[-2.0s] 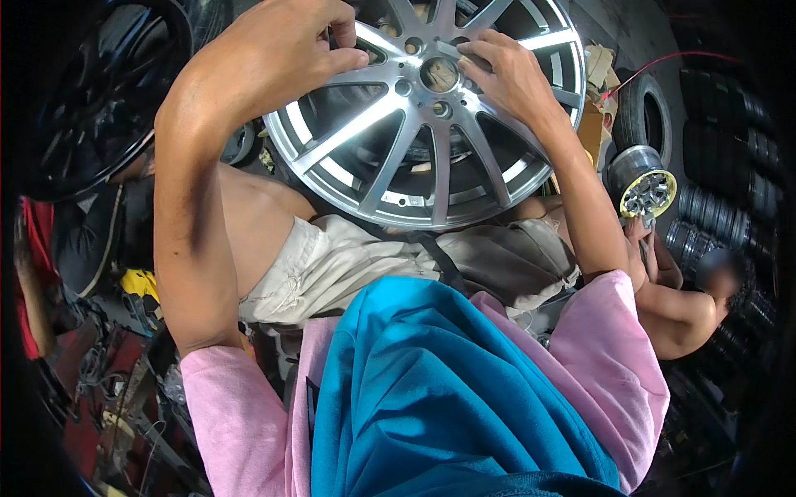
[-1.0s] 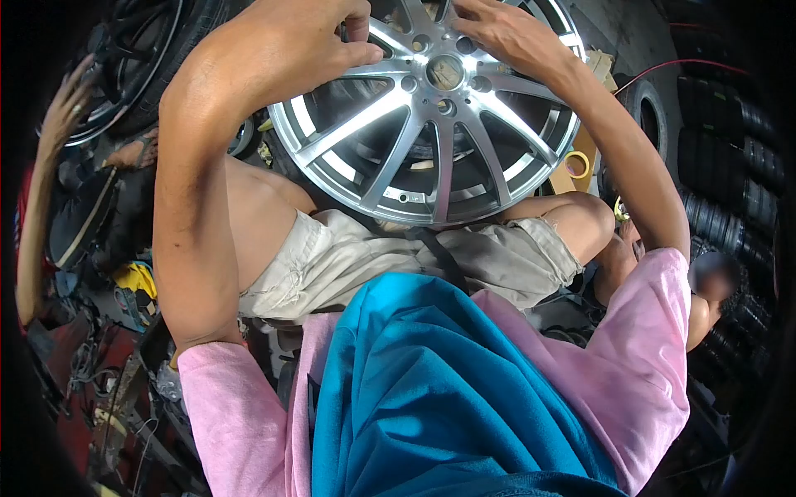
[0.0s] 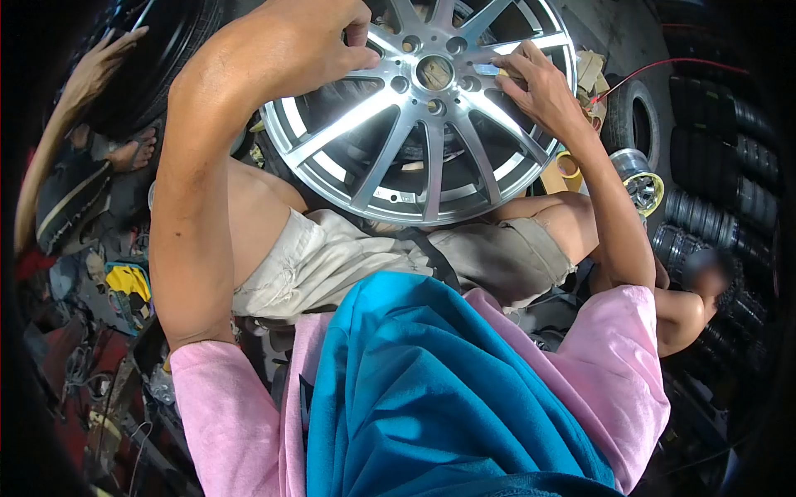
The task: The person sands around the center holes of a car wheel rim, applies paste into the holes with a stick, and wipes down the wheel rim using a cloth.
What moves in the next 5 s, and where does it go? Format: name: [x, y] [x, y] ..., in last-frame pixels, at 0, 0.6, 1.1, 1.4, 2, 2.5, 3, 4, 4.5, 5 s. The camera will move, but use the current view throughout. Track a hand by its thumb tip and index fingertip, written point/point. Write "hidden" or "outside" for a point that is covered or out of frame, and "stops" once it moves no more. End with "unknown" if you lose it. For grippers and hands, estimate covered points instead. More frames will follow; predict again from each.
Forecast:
small piece of gray sandpaper: [488, 70] [482, 61] [476, 58] [508, 48] [599, 74] [608, 131] [612, 113] hidden hidden hidden
left hand: [373, 56]/[334, 53] [367, 56]/[332, 58] [362, 58]/[331, 56] [359, 68]/[343, 55] [419, 174]/[416, 151] [441, 273]/[453, 249] [487, 265]/[491, 210] [271, 235]/[268, 238] [272, 208]/[262, 206] [243, 201]/[226, 206]
right hand: [502, 79]/[501, 63] [495, 71]/[493, 55] [494, 62]/[482, 44] [531, 49]/[524, 39] [609, 71]/[607, 68] [616, 125]/[614, 122] [625, 112]/[620, 105] [370, 254]/[369, 251] [294, 194]/[297, 185] [274, 203]/[276, 197]

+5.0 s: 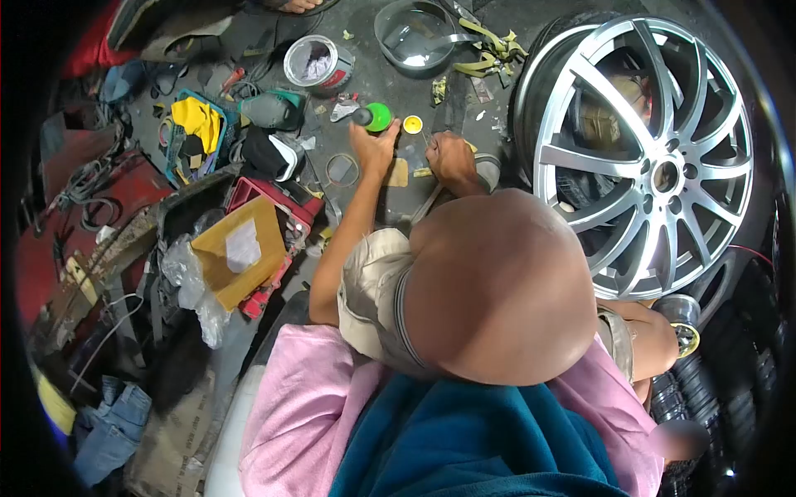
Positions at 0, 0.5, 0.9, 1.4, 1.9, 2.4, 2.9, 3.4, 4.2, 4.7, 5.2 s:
small white cap of yellow paste: [413, 124] [413, 124] [411, 125] [436, 107] [526, 55] [632, 177] [597, 183] [618, 192] [604, 180] [604, 124] [605, 124]
thin applicator stick: hidden hidden hidden [460, 110] [572, 171] [700, 297] [652, 230] [653, 246] [653, 221] [684, 202] [663, 168]
green bottle with dark cap: [373, 117] [356, 129] stops
left hand: [397, 123]/[372, 114] [388, 147]/[367, 148] [421, 134]/[403, 114] [441, 138]/[428, 114] [543, 95]/[534, 45] [624, 232]/[653, 164] [584, 231]/[617, 165] [604, 239]/[638, 181] [596, 226]/[620, 164] [613, 184]/[615, 114] [614, 183]/[616, 116]
right hand: [429, 148]/[433, 143] [427, 146]/[434, 143] [431, 149]/[441, 146] [464, 140]/[465, 130] [663, 258]/[662, 248] [695, 308]/[708, 300] [655, 253]/[672, 245] [658, 267]/[668, 249] [662, 247]/[664, 232] [681, 219]/[679, 216] [661, 185]/[664, 185]

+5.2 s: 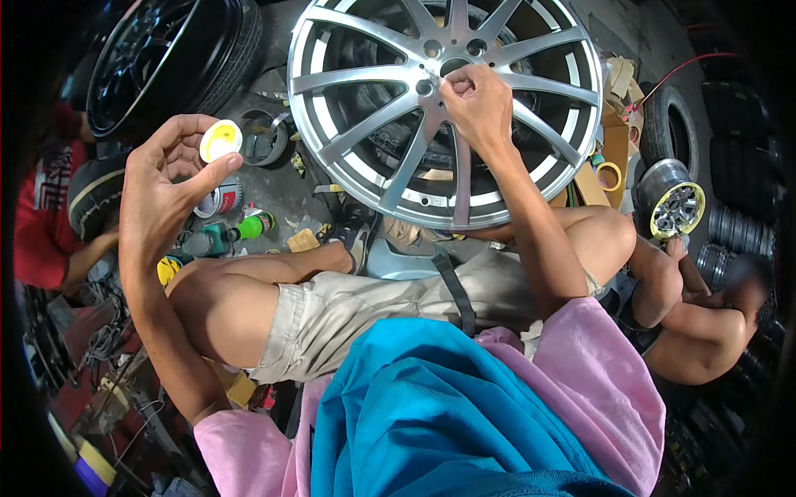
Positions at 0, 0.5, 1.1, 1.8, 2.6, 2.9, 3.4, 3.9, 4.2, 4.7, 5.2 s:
small white cap of yellow paste: [220, 142] [219, 144] [220, 143] [242, 148] [271, 166] [270, 164] [243, 156] [246, 151] [246, 151] stops
thin applicator stick: [432, 72] [429, 80] [429, 81] [353, 106] [279, 160] [273, 175] [454, 110] stops
left hand: [236, 160]/[223, 131] [235, 161]/[221, 132] [236, 162]/[221, 131] [250, 176]/[238, 137] [272, 193]/[259, 149] [275, 192]/[261, 148] [253, 182]/[240, 141] [253, 174]/[246, 134] [251, 174]/[244, 134] [252, 174]/[246, 135] [256, 178]/[251, 136]
right hand: [443, 85]/[451, 83] [440, 87]/[448, 88] [437, 89]/[445, 90] [382, 122]/[387, 116] [299, 163]/[300, 150] [309, 179]/[307, 162] [469, 124]/[469, 122] [469, 119]/[473, 118] stops

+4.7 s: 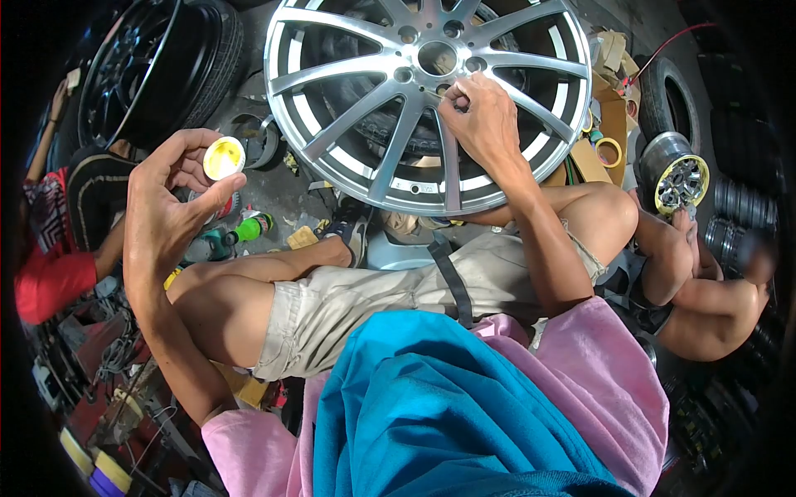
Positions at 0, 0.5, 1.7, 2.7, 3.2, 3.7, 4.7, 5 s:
small white cap of yellow paste: [224, 159] [228, 159] [268, 176] [256, 164] [255, 166] [257, 166] [276, 177] [280, 181]
thin applicator stick: [433, 93] [431, 90] [277, 167] [427, 84] [424, 85] [424, 88] [298, 165] [294, 174]
left hand: [230, 180]/[222, 142] [233, 182]/[225, 143] [274, 204]/[258, 163] [264, 193]/[251, 150] [257, 192]/[248, 148] [264, 193]/[250, 151] [283, 208]/[268, 163] [286, 212]/[273, 167]
right hand: [447, 103]/[455, 103] [446, 98]/[453, 99] [300, 175]/[306, 163] [437, 94]/[443, 89] [436, 94]/[442, 90] [433, 95]/[441, 93] [330, 175]/[336, 163] [318, 183]/[322, 172]

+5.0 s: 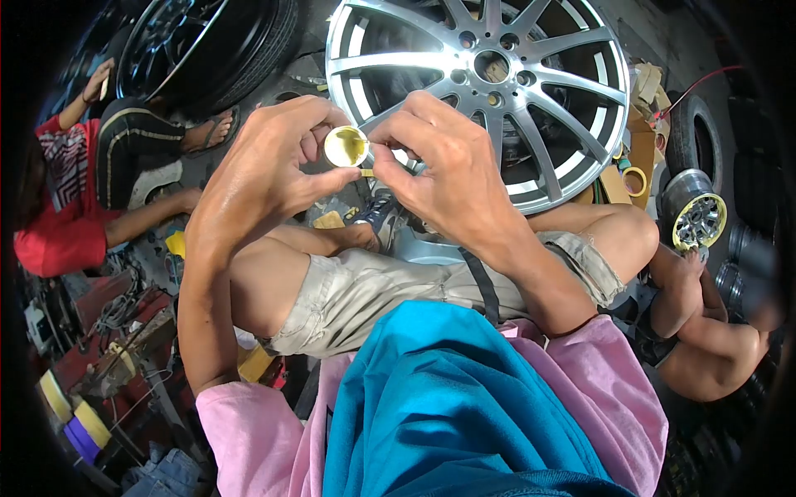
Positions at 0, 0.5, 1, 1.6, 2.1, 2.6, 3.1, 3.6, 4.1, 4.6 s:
small white cap of yellow paste: [346, 147] [338, 136] [333, 125] stops
thin applicator stick: [362, 142] [494, 115] [539, 82] [519, 55] [498, 45] [494, 42] [494, 37] [497, 41] [493, 37] [492, 35]
left hand: [345, 178]/[340, 132] [335, 165]/[334, 119] [329, 152]/[330, 106] [331, 155]/[329, 110] [331, 153]/[332, 108] [334, 156]/[331, 109] [332, 153]/[333, 109] [335, 156]/[333, 109] stops
right hand: [383, 155]/[391, 145] [508, 129]/[506, 125] [551, 94]/[552, 90] [528, 66]/[531, 61] [512, 55]/[513, 48] [506, 47]/[508, 39] [504, 42]/[508, 36] [507, 45]/[510, 38] [503, 41]/[510, 36] [502, 39]/[508, 35]

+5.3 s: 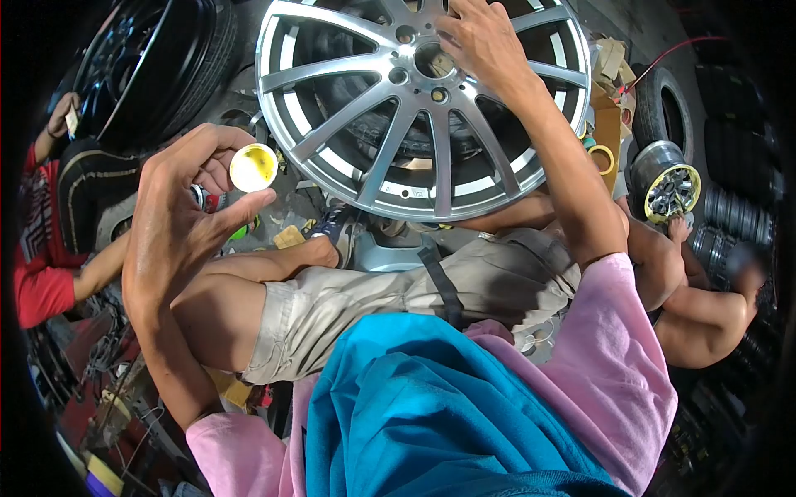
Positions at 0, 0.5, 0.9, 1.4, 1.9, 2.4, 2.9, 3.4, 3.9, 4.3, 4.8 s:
small white cap of yellow paste: [252, 168] [251, 168] [248, 170] [278, 148] [342, 125] [319, 129] [303, 135] [295, 137] [261, 121] [185, 143] [257, 199]
thin applicator stick: [430, 34] [434, 32] [515, 59] [505, 85] [442, 59] [460, 102] [495, 100] [475, 96] [477, 94] [436, 117] [417, 91]
left hand: [256, 194]/[247, 148] [256, 199]/[245, 152] [255, 200]/[244, 152] [282, 181]/[276, 134] [345, 159]/[331, 107] [322, 160]/[311, 111] [308, 167]/[296, 113] [288, 170]/[287, 116] [269, 155]/[257, 104] [195, 159]/[186, 136] [265, 208]/[254, 193]
right hand: [443, 37]/[450, 30] [447, 37]/[450, 27] [534, 71]/[534, 64] [517, 98]/[520, 91] [455, 66]/[464, 59] [474, 109]/[478, 103] [503, 109]/[507, 105] [489, 107]/[492, 101] [489, 104]/[494, 98] [449, 129]/[455, 121] [428, 96]/[434, 93]

